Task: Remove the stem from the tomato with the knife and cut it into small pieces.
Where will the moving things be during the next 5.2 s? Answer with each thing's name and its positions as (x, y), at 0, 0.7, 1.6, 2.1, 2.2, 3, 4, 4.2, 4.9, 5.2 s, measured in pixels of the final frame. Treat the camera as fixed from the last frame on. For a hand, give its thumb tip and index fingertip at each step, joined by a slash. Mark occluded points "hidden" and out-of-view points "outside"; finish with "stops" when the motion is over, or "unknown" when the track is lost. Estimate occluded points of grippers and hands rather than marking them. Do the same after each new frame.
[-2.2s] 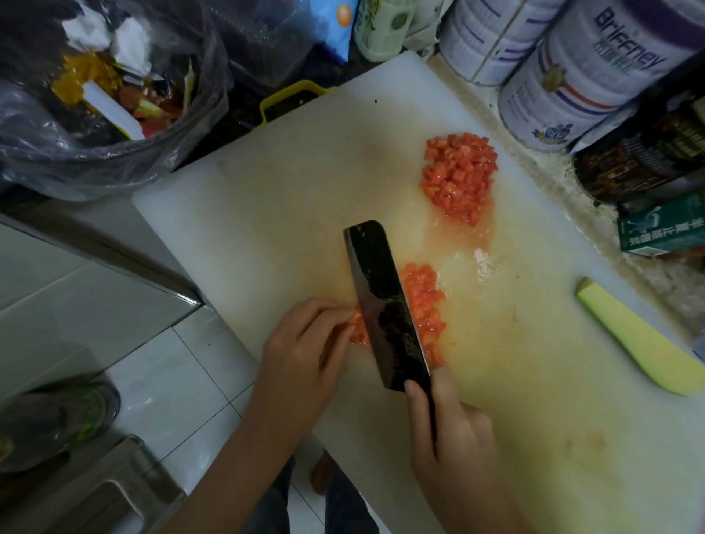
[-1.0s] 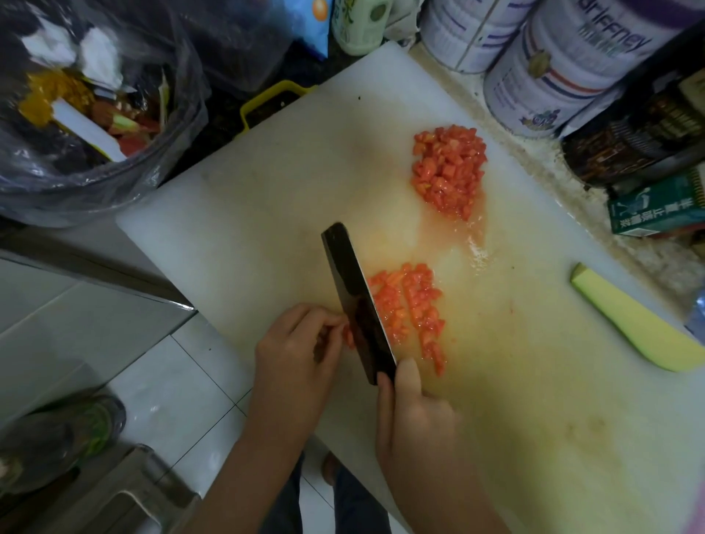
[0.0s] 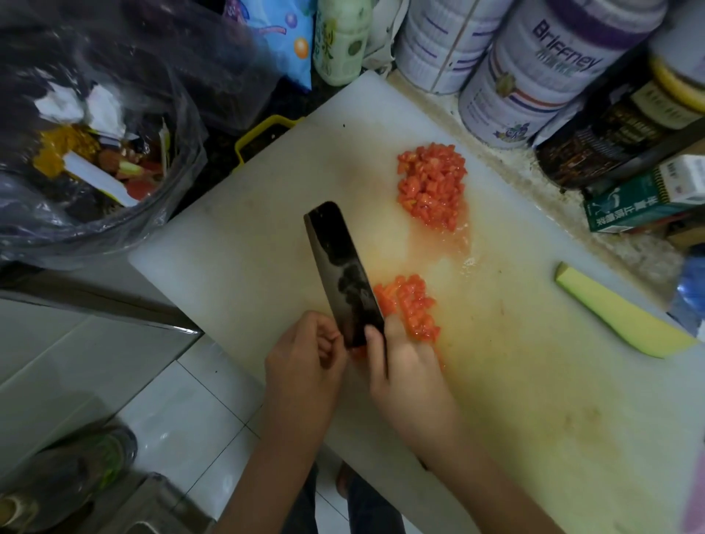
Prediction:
black kitchen cleaver: (350, 288) (467, 356) (440, 334) (468, 285) (480, 259) (519, 182) (549, 168) (540, 195) (418, 310) (437, 209)
heap of diced tomato: (401, 308) (402, 316) (419, 311) (438, 269) (445, 244) (461, 183) (454, 182) (437, 182) (437, 182) (440, 170)
left hand: (339, 343)/(337, 341) (372, 338)/(381, 277) (446, 297)/(429, 267) (460, 248)/(455, 223) (465, 222)/(463, 200) (449, 158)/(446, 144) (458, 178)/(454, 148) (418, 182)/(408, 153) (294, 282)/(292, 263) (298, 286)/(297, 266)
right hand: (368, 326)/(370, 325) (468, 397)/(458, 415) (433, 370)/(414, 386) (464, 318)/(437, 333) (476, 290)/(448, 303) (531, 211)/(520, 233) (557, 206)/(563, 230) (570, 241)/(568, 263) (470, 327)/(467, 334) (481, 236)/(486, 244)

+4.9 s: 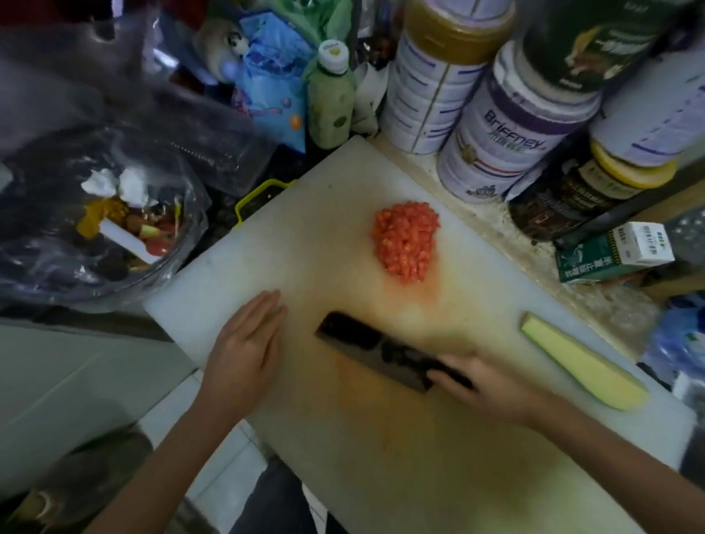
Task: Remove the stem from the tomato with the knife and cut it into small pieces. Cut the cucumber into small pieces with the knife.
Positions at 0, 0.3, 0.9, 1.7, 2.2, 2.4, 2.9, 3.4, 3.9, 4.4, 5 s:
black kitchen cleaver: (386, 355) (402, 267) (390, 321) (422, 277) (434, 278) (424, 272) (450, 237) (460, 272) (448, 262) (539, 345) outside
heap of diced tomato: (405, 239) (407, 231) (403, 242) (406, 237) (410, 237) (415, 236) (401, 243) (406, 235) (409, 241) (405, 222) (404, 237)
left hand: (276, 330)/(278, 310) (279, 333)/(283, 312) (276, 330)/(282, 314) (276, 334)/(282, 317) (287, 328)/(286, 317) (286, 335)/(284, 325) (318, 283)/(320, 279) (410, 293)/(397, 186) (412, 292)/(400, 202) (436, 286)/(432, 259) (588, 390)/(580, 337)
right hand: (429, 374)/(430, 378) (440, 291)/(444, 299) (428, 336)/(432, 343) (469, 275)/(473, 278) (483, 265)/(485, 271) (476, 266)/(484, 270) (474, 273)/(478, 286) (451, 314)/(451, 315) (446, 302)/(447, 305) (541, 404)/(536, 408) outside

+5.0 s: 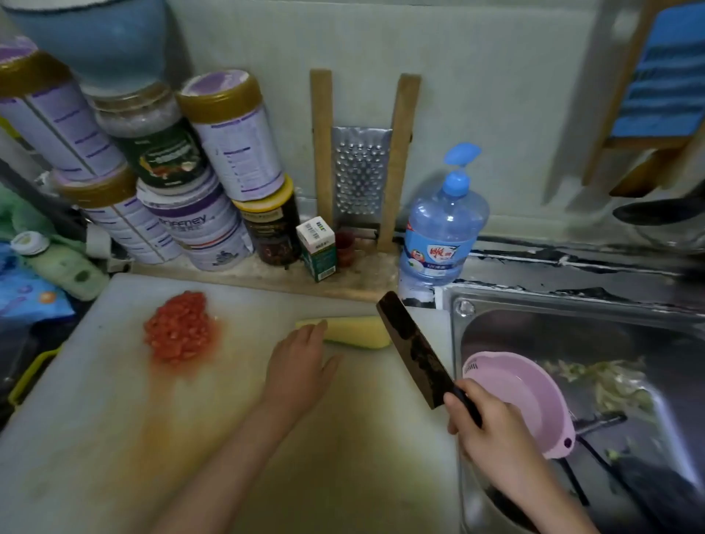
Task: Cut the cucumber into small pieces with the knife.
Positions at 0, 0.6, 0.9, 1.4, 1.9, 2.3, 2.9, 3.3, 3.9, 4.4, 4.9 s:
black kitchen cleaver: (420, 356) (456, 362) (441, 369) (355, 397) (256, 427) (240, 444) (200, 430) (202, 422) (192, 444) (193, 448) (203, 440)
long peeled cucumber wedge: (345, 331) (345, 330) (333, 347) (260, 408) (191, 458) (173, 469) (163, 474) (175, 476) stops
left hand: (340, 352)/(323, 317) (376, 349)/(369, 307) (368, 360)/(358, 321) (297, 413)/(288, 365) (215, 496)/(208, 436) (199, 482)/(190, 431) (194, 462)/(200, 433) (207, 446)/(213, 419) (209, 444)/(213, 418) (204, 442)/(210, 424) (209, 441)/(208, 425)
right hand: (444, 396)/(440, 403) (482, 407)/(483, 414) (467, 410)/(469, 424) (381, 440)/(378, 451) (274, 476)/(270, 479) (252, 508)/(248, 501) (207, 489)/(207, 448) (212, 479)/(216, 437) (200, 502)/(211, 463) (200, 491)/(207, 462) (204, 481)/(216, 449)

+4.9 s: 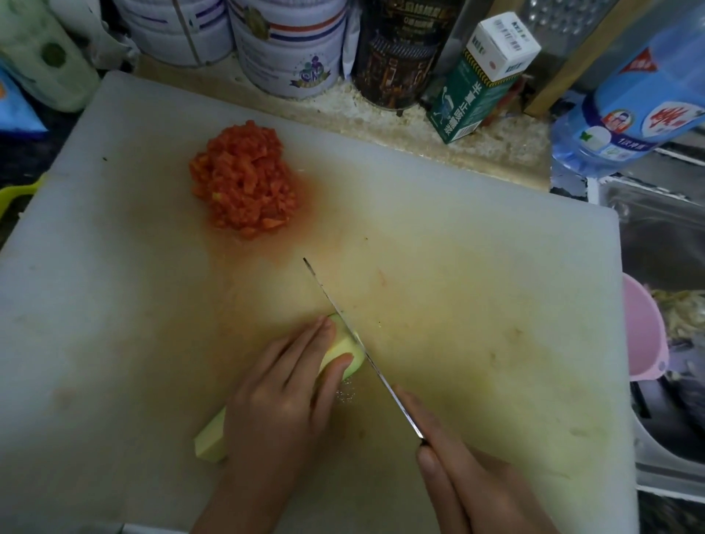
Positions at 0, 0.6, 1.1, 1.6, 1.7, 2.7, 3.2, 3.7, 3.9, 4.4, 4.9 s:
black kitchen cleaver: (369, 358) (353, 327) (374, 348) (375, 359) (373, 361) (342, 319) (374, 353) (366, 356) (360, 353) (346, 333) (364, 333)
left hand: (339, 351)/(319, 327) (342, 356)/(324, 326) (339, 360)/(326, 323) (338, 360)/(324, 328) (338, 361)/(325, 331) (339, 361)/(324, 333) (335, 364)/(324, 331) (336, 361)/(324, 342) stops
right hand: (412, 426)/(383, 370) (394, 404)/(378, 391) (444, 444)/(412, 418) (444, 474)/(409, 419) (457, 501)/(408, 425) (368, 383)/(369, 368) (459, 469)/(436, 444) (445, 487)/(424, 442) (434, 493)/(413, 435) (380, 400)/(388, 414) (436, 419)/(432, 435)

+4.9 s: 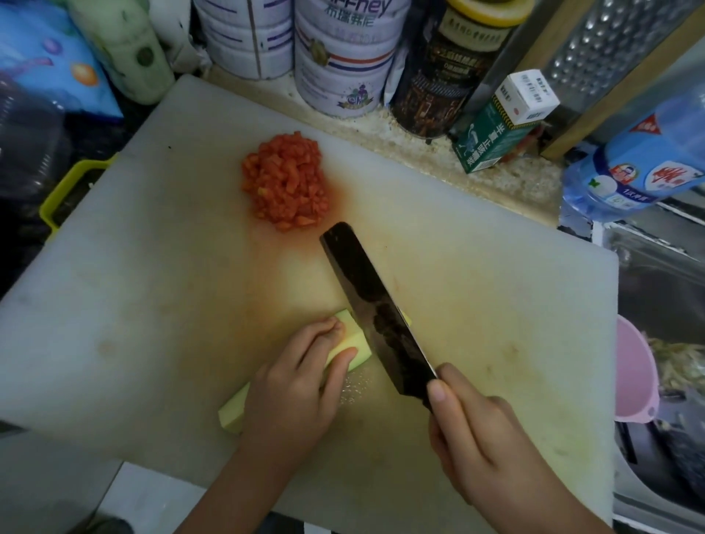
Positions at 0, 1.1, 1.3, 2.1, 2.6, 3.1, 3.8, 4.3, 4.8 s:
black kitchen cleaver: (382, 319) (362, 328) (357, 320) (397, 310) (399, 349) (457, 381) (525, 359) (539, 360) (525, 383)
long peeled cucumber wedge: (295, 373) (293, 375) (292, 374) (269, 358) (226, 330) stops
small cucumber slices: (390, 320) (390, 320) (390, 320) (389, 327) (398, 337) (435, 351) (470, 342) (494, 335) (459, 333)
left hand: (348, 349)/(339, 328) (347, 346)/(339, 333) (347, 346)/(341, 333) (318, 373)/(310, 328) (344, 328)/(342, 298) (443, 336)/(429, 325) (527, 339)/(486, 338) (530, 360)/(497, 345) (466, 344)/(490, 326)
right hand: (438, 396)/(431, 415) (395, 416)/(402, 403) (376, 387)/(393, 395) (425, 390)/(443, 396) (419, 415)/(456, 403) (485, 433)/(522, 407) (536, 390)/(525, 339) (553, 392)/(542, 345) (548, 425)/(535, 363)

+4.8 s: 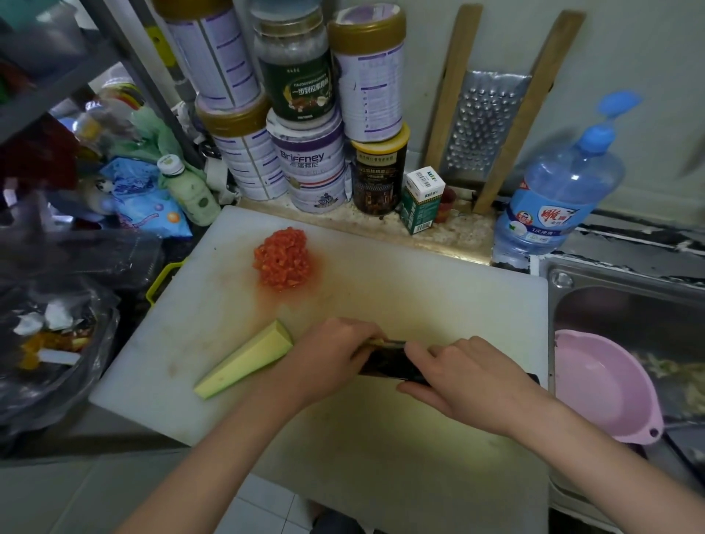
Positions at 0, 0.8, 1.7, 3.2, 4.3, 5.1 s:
black kitchen cleaver: (388, 360) (410, 331) (427, 331) (425, 349) (430, 346) (425, 349)
small cucumber slices: (376, 342) (357, 345) (366, 351) (375, 366) stops
left hand: (367, 344)/(386, 333) (346, 348)/(348, 334) (367, 357)/(368, 333) (363, 346)/(350, 335) (371, 358)/(376, 348) (368, 384)/(378, 359)
right hand: (394, 381)/(404, 350) (428, 365)/(450, 365) (449, 368)/(468, 369) (450, 389)/(467, 388) (453, 389)/(472, 392) (441, 395)/(457, 408)

